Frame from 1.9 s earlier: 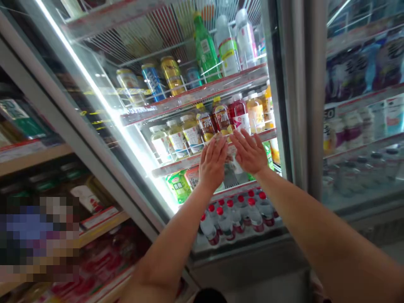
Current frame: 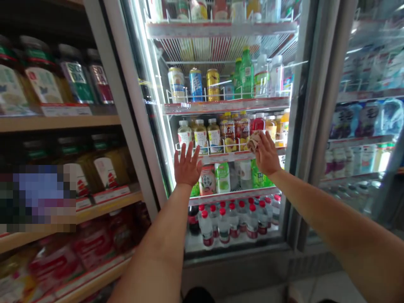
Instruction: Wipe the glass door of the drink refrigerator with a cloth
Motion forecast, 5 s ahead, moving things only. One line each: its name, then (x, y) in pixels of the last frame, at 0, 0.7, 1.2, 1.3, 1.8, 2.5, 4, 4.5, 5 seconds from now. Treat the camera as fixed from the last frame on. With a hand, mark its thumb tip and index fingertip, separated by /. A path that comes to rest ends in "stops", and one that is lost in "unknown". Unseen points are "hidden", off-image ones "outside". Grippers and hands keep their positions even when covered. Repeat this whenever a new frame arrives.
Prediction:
beige patterned cloth: (255, 143) (221, 143) (228, 119) (222, 127) (230, 132) (241, 150) (291, 166) (246, 186) (234, 185)
right hand: (255, 149)/(255, 133) (224, 151)/(216, 138) (231, 129)/(225, 110) (227, 138)/(219, 122) (232, 143)/(224, 128) (245, 159)/(237, 148) (286, 170)/(287, 158) (254, 190)/(238, 186) (241, 187)/(227, 182)

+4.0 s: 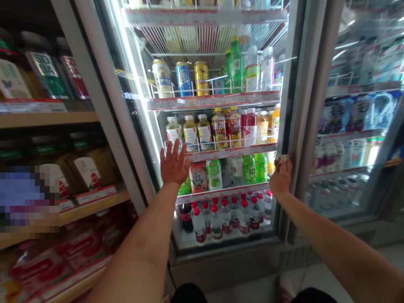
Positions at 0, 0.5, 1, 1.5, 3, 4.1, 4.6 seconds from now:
beige patterned cloth: (281, 162) (235, 183) (223, 182) (210, 176) (184, 128) (236, 171) (268, 175)
right hand: (276, 167)/(277, 154) (244, 187)/(227, 183) (231, 184)/(215, 180) (219, 177)/(205, 172) (191, 136)/(180, 124) (240, 173)/(233, 171) (267, 183)/(264, 172)

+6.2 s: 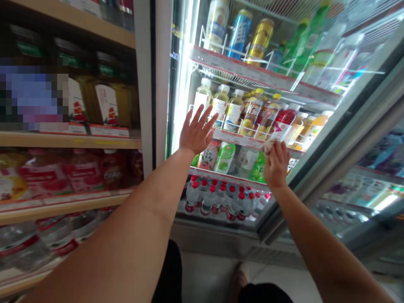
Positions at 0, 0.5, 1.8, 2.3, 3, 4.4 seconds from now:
beige patterned cloth: (272, 146) (217, 159) (212, 165) (208, 162) (188, 175) (177, 149)
left hand: (211, 132)/(218, 114) (212, 132)/(217, 115) (208, 159)/(212, 157) (212, 171)/(199, 155) (195, 180)/(182, 169) (188, 163)/(187, 146)
right hand: (269, 158)/(269, 145) (226, 165)/(214, 154) (270, 149)/(272, 133) (269, 149)/(272, 134) (270, 148)/(273, 132) (271, 148)/(277, 133)

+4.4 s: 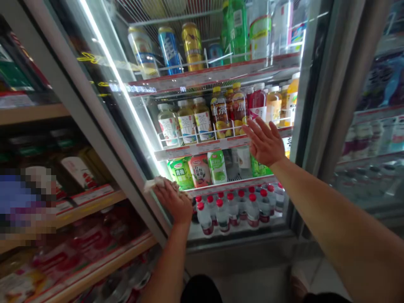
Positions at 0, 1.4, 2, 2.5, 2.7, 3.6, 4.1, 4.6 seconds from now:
beige patterned cloth: (158, 185) (159, 133) (180, 114) (197, 164) (162, 101) (154, 79) (165, 104) (229, 130)
left hand: (177, 191)/(164, 178) (172, 152)/(167, 134) (178, 135)/(187, 122) (193, 173)/(196, 165) (178, 125)/(171, 104) (182, 113)/(167, 93) (181, 124)/(173, 105) (221, 146)/(229, 136)

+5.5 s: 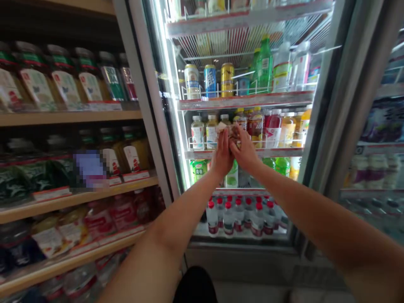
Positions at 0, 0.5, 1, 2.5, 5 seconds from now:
beige patterned cloth: (229, 133) (229, 145) (216, 162) (239, 166) hidden
left hand: (233, 146)/(225, 130) (196, 161)/(194, 145) (197, 162)/(193, 148) (198, 162)/(193, 147) (220, 143)/(212, 126)
right hand: (233, 141)/(232, 127) (231, 154)/(221, 142) (226, 167)/(217, 159) (244, 171)/(235, 164) unknown

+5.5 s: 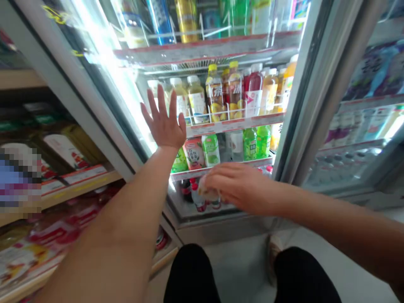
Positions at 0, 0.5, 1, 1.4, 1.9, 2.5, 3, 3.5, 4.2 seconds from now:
beige patterned cloth: (209, 189) (208, 135) (214, 125) (222, 153) (246, 118) (212, 91) (237, 78) (281, 73) (279, 121)
right hand: (220, 181)/(201, 185) (221, 136)/(204, 126) (223, 128)/(206, 120) (232, 149)/(216, 147) (252, 124)/(248, 107) (221, 104)/(210, 82) (245, 91)/(241, 73) (277, 91)/(283, 68) (276, 130)/(285, 113)

